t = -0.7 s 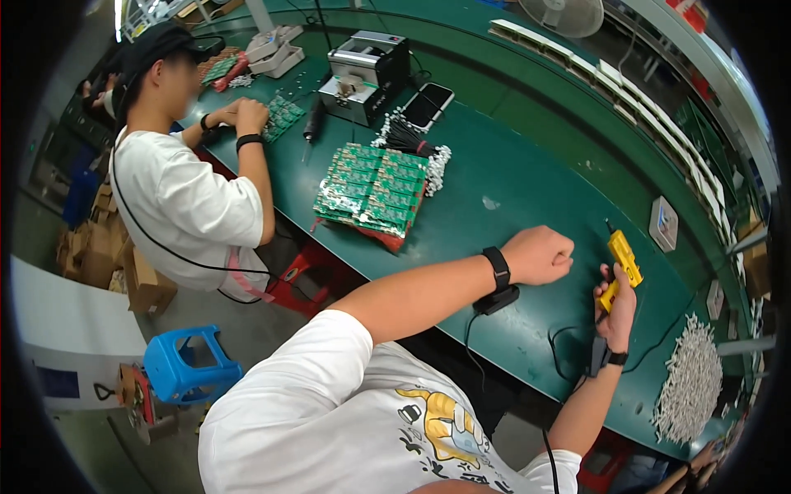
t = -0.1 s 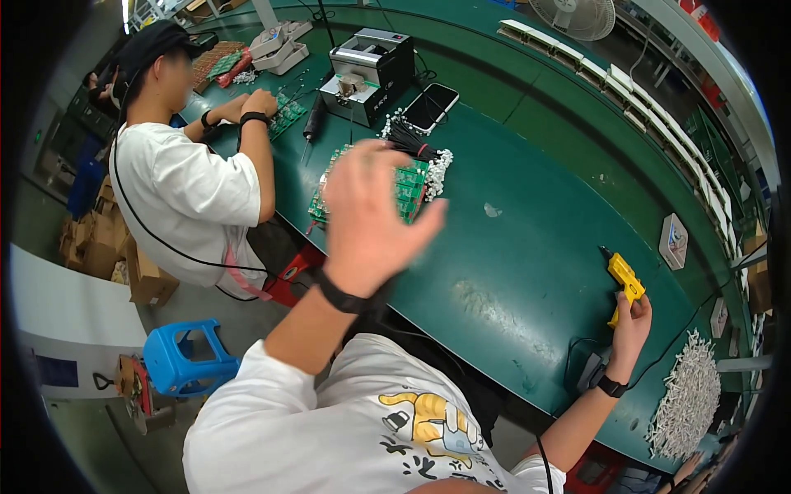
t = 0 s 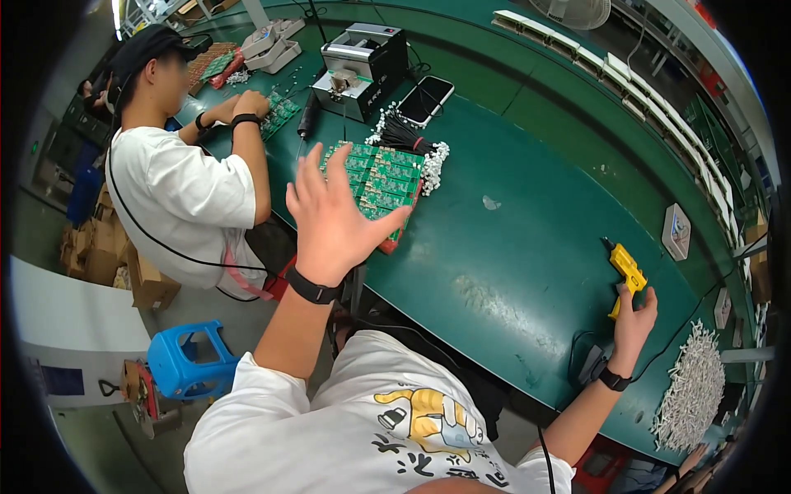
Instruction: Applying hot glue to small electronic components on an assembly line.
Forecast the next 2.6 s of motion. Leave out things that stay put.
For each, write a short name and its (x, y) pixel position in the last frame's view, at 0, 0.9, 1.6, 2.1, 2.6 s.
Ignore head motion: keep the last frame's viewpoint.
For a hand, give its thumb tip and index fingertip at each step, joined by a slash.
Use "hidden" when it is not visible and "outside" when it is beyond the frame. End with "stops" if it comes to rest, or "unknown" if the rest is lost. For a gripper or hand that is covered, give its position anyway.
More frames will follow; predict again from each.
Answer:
bundle of black wires with white connectors: (408, 137) (408, 137) (418, 154) stops
left hand: (399, 206)/(361, 158) (409, 156)/(415, 152) (397, 153)/(406, 142) (394, 151)/(409, 135) (396, 142)/(419, 124)
right hand: (628, 289)/(647, 288) (644, 285)/(648, 278) (646, 293)/(650, 286) (643, 291)/(645, 285) (643, 285)/(643, 281)

